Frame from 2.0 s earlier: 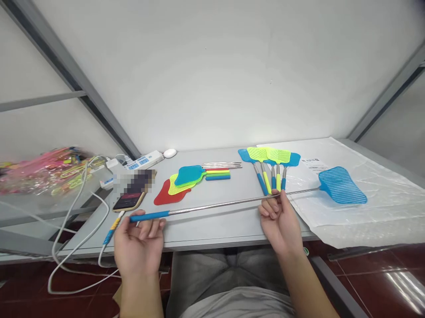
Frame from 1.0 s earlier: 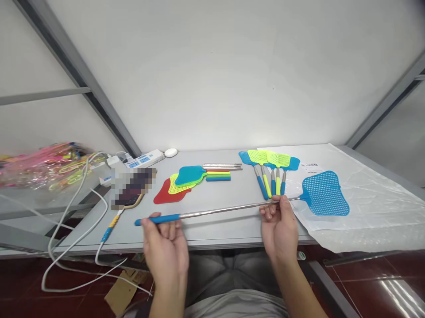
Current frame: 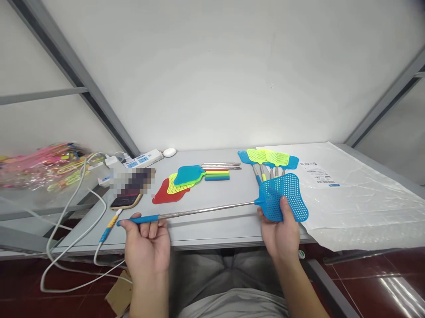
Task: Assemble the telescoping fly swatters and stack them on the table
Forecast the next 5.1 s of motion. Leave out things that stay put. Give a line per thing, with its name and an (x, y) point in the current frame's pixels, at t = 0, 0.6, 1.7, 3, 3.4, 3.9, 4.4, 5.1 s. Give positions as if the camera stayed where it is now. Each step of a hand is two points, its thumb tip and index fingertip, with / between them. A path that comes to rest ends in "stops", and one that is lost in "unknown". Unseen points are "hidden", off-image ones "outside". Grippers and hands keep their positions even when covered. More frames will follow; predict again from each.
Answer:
blue telescoping fly swatter: (218, 208) (228, 204) (237, 209) (257, 197) (251, 159) (266, 168) (267, 170) (266, 172)
left hand: (123, 220)/(137, 216) (160, 206)/(170, 207) (147, 214)/(161, 204) (245, 233)/(234, 241) (254, 174)/(248, 182) (275, 173)/(268, 175) (274, 173)/(266, 180) (213, 182)/(215, 178)
right hand: (283, 197)/(285, 188) (282, 195)/(280, 195) (286, 198)/(285, 202) (260, 196)/(251, 193) (255, 213)/(256, 196) (264, 217)/(258, 208) (267, 217)/(260, 211) (215, 241)/(214, 215)

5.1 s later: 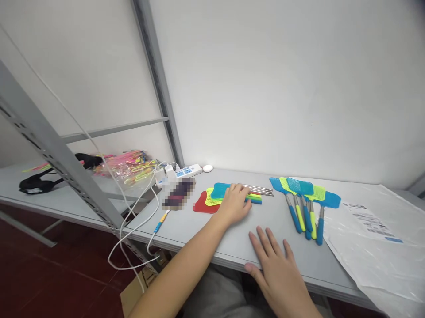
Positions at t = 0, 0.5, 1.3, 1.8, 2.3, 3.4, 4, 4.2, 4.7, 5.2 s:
telescoping metal rod: hidden hidden (253, 184) (266, 174) (311, 181) (305, 183) (300, 184) stops
green handle grip: (253, 198) (253, 198) (253, 198) (253, 198) (269, 207) (254, 205) stops
blue handle grip: (253, 201) (253, 201) (253, 201) (253, 201) (253, 201) (253, 201) (253, 201) (253, 201) (258, 199) (260, 187)
left hand: (250, 201)/(251, 197) (254, 207)/(254, 208) (255, 199)/(252, 200) (247, 200)/(249, 201) (267, 211)/(263, 211) (253, 196)/(251, 198) (251, 194)/(249, 197) (251, 195)/(250, 199) (254, 197)/(252, 199) (255, 186)/(252, 192)
right hand: (248, 260)/(248, 233) (266, 214)/(262, 202) (257, 184)/(256, 187) (271, 175)/(271, 177) (310, 185)/(314, 184) (306, 186)/(307, 186) (301, 188)/(301, 187) stops

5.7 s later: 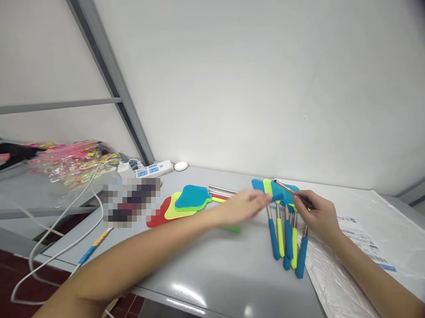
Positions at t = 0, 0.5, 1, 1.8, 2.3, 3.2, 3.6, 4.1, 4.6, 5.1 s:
telescoping metal rod: (292, 192) (291, 195) (277, 210) (269, 224) (262, 218) (251, 223) (277, 213) (287, 217) (288, 208) (278, 215)
blue handle grip: (269, 199) (239, 235) (237, 217) (243, 226) (237, 216) (223, 211) (278, 195) (289, 203) (273, 202) (258, 218)
left hand: (275, 196)/(260, 211) (247, 243)/(228, 235) (238, 218)/(231, 224) (244, 229)/(239, 234) (237, 213)/(241, 216) (202, 179)/(216, 200) (301, 137)/(299, 162) (312, 167)/(297, 187) (265, 199)/(271, 202) (249, 224)/(240, 227)
right hand: (293, 199)/(294, 198) (291, 200)/(292, 199) (282, 214)/(281, 210) (263, 228)/(267, 227) (273, 222)/(272, 222) (263, 232)/(258, 226) (271, 224)/(265, 231) (280, 214)/(281, 231) (282, 209)/(290, 221) (280, 216)/(277, 217)

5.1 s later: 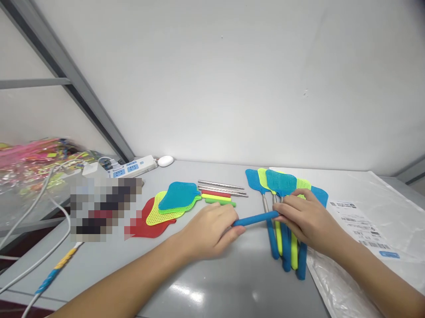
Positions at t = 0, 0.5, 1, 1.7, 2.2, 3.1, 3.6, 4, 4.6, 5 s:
telescoping metal rod: (276, 214) (276, 220) (271, 226) (194, 166) (189, 152) (205, 168) (250, 209) (249, 204) stops
blue handle grip: (254, 219) (256, 231) (252, 238) (191, 192) (184, 181) (196, 194) (233, 224) (231, 219) stops
blue mesh swatter head: (179, 195) (179, 195) (179, 195) hidden hidden (277, 198) (285, 171) (281, 176) (282, 174) (286, 175)
left hand: (243, 227)/(233, 230) (242, 247)/(231, 252) (250, 249)/(241, 247) (195, 189)/(199, 177) (185, 181)/(194, 171) (204, 189)/(209, 193) (239, 226)/(245, 215) (240, 220)/(242, 210) stops
right hand: (279, 213)/(275, 214) (278, 219)/(270, 214) (281, 220)/(266, 218) unknown

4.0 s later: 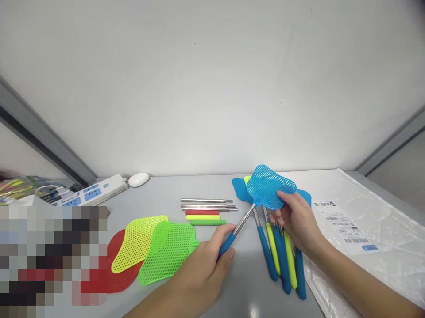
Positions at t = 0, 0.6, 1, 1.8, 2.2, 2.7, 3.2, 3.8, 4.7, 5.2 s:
telescoping metal rod: (242, 223) (241, 222) (242, 224) (242, 227) (242, 223) (241, 230) (242, 227) (235, 226) (240, 286) (242, 285)
blue handle grip: (224, 246) (223, 245) (223, 246) (224, 244) (222, 243) (224, 247) hidden hidden outside outside
blue mesh swatter head: (270, 186) (271, 185) (274, 185) (275, 187) (276, 186) (277, 189) (289, 191) (275, 195) (272, 210) (288, 209)
left hand: (234, 248)/(235, 231) (233, 248)/(234, 231) (232, 245)/(235, 234) (229, 247)/(234, 233) (233, 245)/(236, 234) (231, 236)/(242, 248) (225, 246)/(231, 231) (230, 239)/(224, 245) (251, 260)/(252, 292) (251, 263)/(240, 307)
right hand: (278, 191)/(283, 202) (278, 189)/(282, 205) (279, 191)/(285, 208) (271, 196)/(277, 219) (269, 197)/(268, 215) (269, 206)/(274, 227) (273, 211)/(277, 232) (261, 211)/(270, 236) (256, 241)/(264, 268) (267, 236)/(270, 267)

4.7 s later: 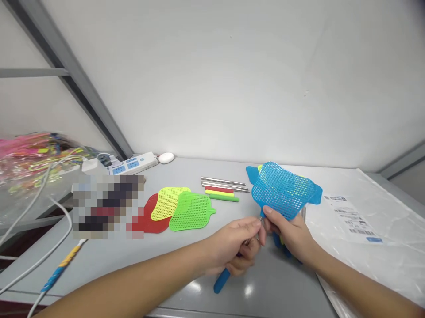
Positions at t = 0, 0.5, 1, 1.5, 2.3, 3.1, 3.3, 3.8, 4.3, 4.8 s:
telescoping metal rod: (250, 237) (251, 234) (249, 235) (262, 222) (261, 218) (266, 219) (269, 221) (271, 204) (274, 192) (314, 209)
blue handle grip: (224, 276) (216, 269) (216, 266) (210, 262) (207, 255) (211, 261) (210, 259) hidden hidden hidden
blue mesh swatter head: (282, 190) (297, 188) (292, 199) (301, 191) (315, 179) (326, 178) (338, 180) (361, 174) (382, 158) (421, 162)
left hand: (261, 219)/(259, 241) (260, 220)/(250, 245) (260, 221)/(261, 235) (260, 223)/(257, 239) (258, 223)/(253, 237) (262, 222)/(258, 240) (263, 223)/(253, 242) (245, 212)/(227, 229) (228, 205)/(213, 220) (257, 227)/(242, 244)
right hand: (266, 207)/(269, 230) (276, 205)/(276, 228) (258, 209)/(264, 228) unknown

